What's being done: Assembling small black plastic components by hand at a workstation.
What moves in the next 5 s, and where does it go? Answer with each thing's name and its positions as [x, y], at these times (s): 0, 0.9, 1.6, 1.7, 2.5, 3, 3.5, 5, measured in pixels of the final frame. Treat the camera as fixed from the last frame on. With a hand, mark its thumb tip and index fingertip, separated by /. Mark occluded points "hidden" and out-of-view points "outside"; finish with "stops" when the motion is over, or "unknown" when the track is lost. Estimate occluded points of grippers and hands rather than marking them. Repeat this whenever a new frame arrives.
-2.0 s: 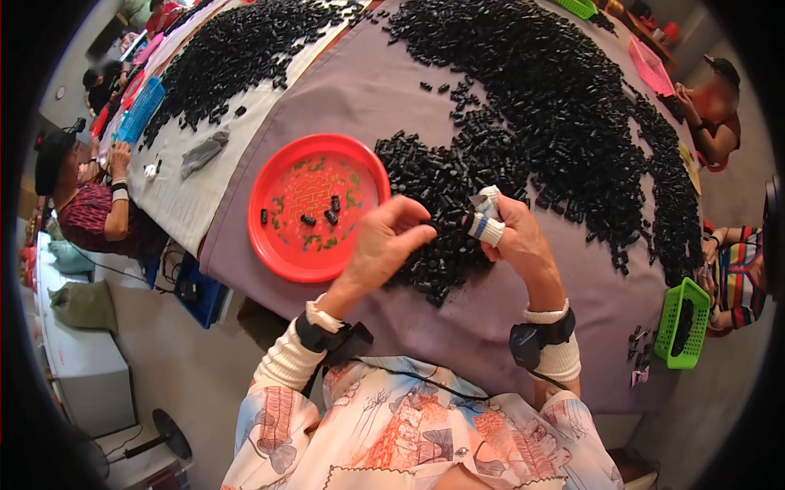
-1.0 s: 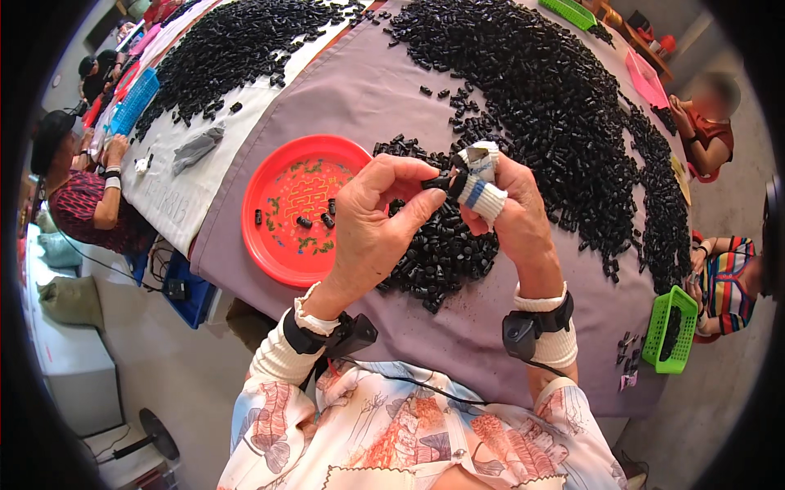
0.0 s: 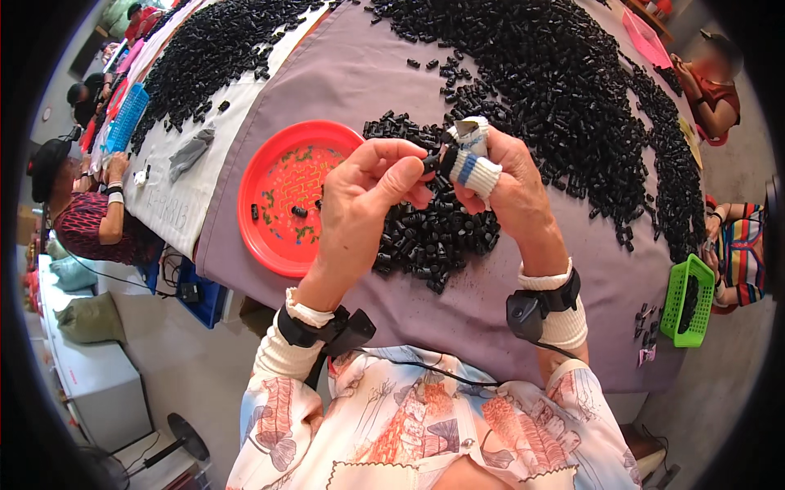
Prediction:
small black plastic component: [432, 163] [433, 177] [431, 183] [431, 183] [427, 187] [429, 192] [430, 195] [412, 188]
small metal trimming blade: [464, 141] [451, 167] [443, 172] [443, 172] [441, 174] [438, 179] stops
left hand: [414, 166]/[418, 154] [414, 170]/[432, 154] [413, 170]/[432, 160] [414, 170]/[432, 160] [408, 173]/[428, 164] [414, 176]/[430, 166] [418, 177]/[430, 167] [392, 177]/[411, 164]
right hand: [448, 159]/[440, 150] [430, 207]/[449, 191] [428, 213]/[443, 196] [428, 214]/[443, 196] [423, 213]/[442, 201] [423, 218]/[439, 199] [425, 215]/[437, 204] [420, 216]/[437, 208]

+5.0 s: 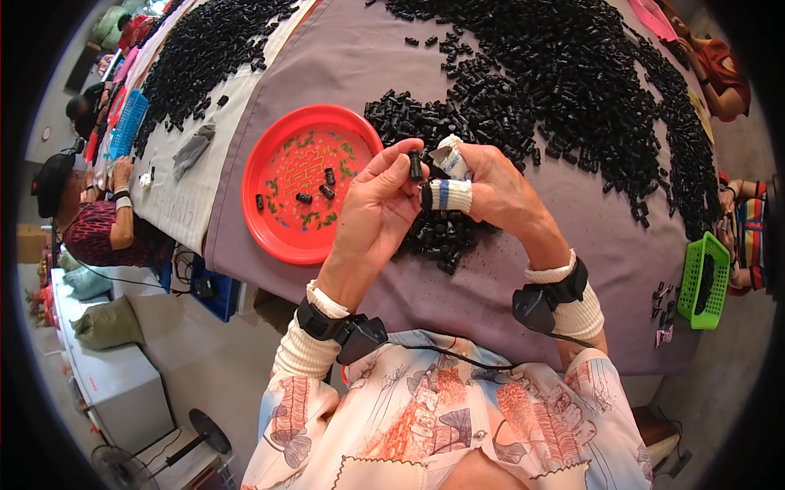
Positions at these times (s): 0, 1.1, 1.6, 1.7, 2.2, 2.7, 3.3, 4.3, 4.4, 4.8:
small black plastic component: [416, 165] [423, 177] [424, 178] [424, 178] [425, 177] [427, 180] [424, 176] [312, 192] stops
small metal trimming blade: [440, 156] [432, 166] [432, 165] [433, 166] [435, 166] [435, 168] [436, 164] [464, 142] [462, 148] [460, 159]
left hand: [394, 155]/[413, 140] [406, 166]/[422, 151] [405, 164]/[423, 151] [405, 164]/[423, 151] [407, 165]/[424, 151] [411, 166]/[426, 153] [404, 165]/[421, 151] [372, 205]/[368, 189] [405, 218]/[403, 199] [418, 215]/[421, 198]
right hand: [425, 194]/[443, 185] [421, 204]/[438, 191] [419, 204]/[437, 191] [420, 204]/[437, 191] [421, 202]/[440, 194] [424, 204]/[438, 196] [420, 202]/[437, 196] [455, 168]/[461, 173] [455, 173]/[458, 177] [451, 185]/[460, 186]

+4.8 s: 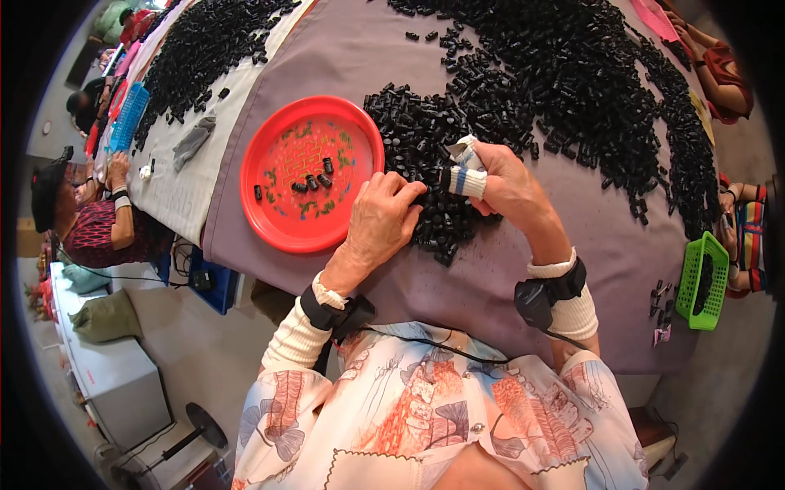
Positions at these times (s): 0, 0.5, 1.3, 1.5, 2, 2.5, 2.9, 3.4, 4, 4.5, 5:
small black plastic component: hidden hidden hidden hidden [439, 160] [430, 163] [435, 157] [431, 151] [424, 156] [424, 154] [408, 149]
small metal trimming blade: [457, 149] [464, 151] [483, 153] [476, 153] [483, 159] [457, 140] [472, 139] [469, 146] [454, 154] [450, 150] [447, 133]
left hand: [415, 206]/[418, 189] [431, 211]/[436, 195] [438, 179]/[440, 163] [445, 179]/[449, 157] [434, 166]/[435, 156] [417, 161]/[421, 152] [419, 157]/[419, 137] [414, 143]/[424, 123] [412, 154]/[421, 133] [407, 152]/[418, 130] [390, 145]/[407, 123]
right hand: [448, 176]/[457, 177] [455, 174]/[462, 176] [470, 175]/[474, 178] [465, 177]/[469, 179] [474, 183]/[475, 183] [441, 164]/[436, 146] [447, 165]/[446, 143] [436, 175]/[448, 146] [430, 186]/[437, 151] [427, 182]/[433, 149] [427, 174]/[439, 144]

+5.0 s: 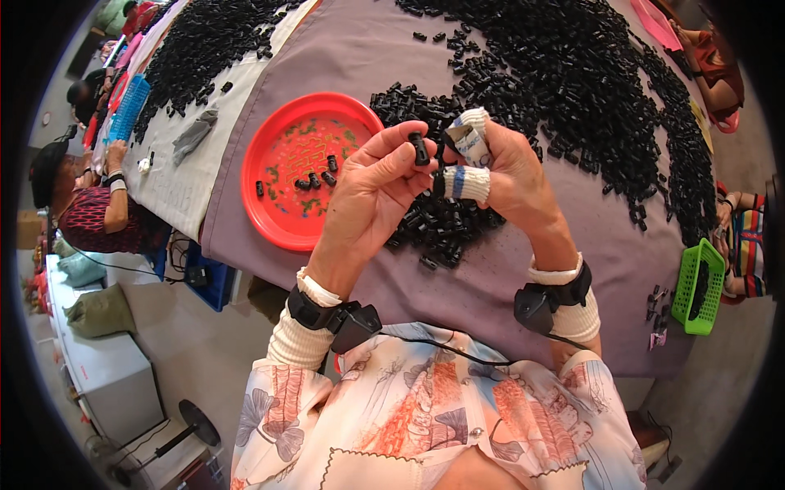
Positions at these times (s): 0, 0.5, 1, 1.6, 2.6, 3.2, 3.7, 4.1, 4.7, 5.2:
small black plastic component: [420, 149] [420, 152] [428, 153] [425, 150] [433, 157] [435, 155] [336, 159] [328, 164] stops
small metal trimming blade: [459, 135] [441, 140] [438, 146] [438, 144] [440, 153] [443, 142] [486, 128] [479, 139] [454, 125] [437, 122]
left hand: [402, 145]/[418, 123] [400, 147]/[420, 125] [411, 148]/[429, 127] [408, 144]/[428, 127] [418, 149]/[433, 132] [414, 148]/[422, 132] [344, 167]/[343, 155] [419, 195]/[423, 183] [386, 124]/[406, 106] [390, 129]/[408, 110]
right hand: [437, 175]/[449, 145] [425, 183]/[442, 165] [429, 190]/[449, 168] [423, 183]/[443, 168] [426, 190]/[448, 172] [432, 180]/[437, 163] [468, 155]/[474, 157] [463, 164]/[467, 164] [432, 165]/[440, 149] [417, 168]/[432, 152]

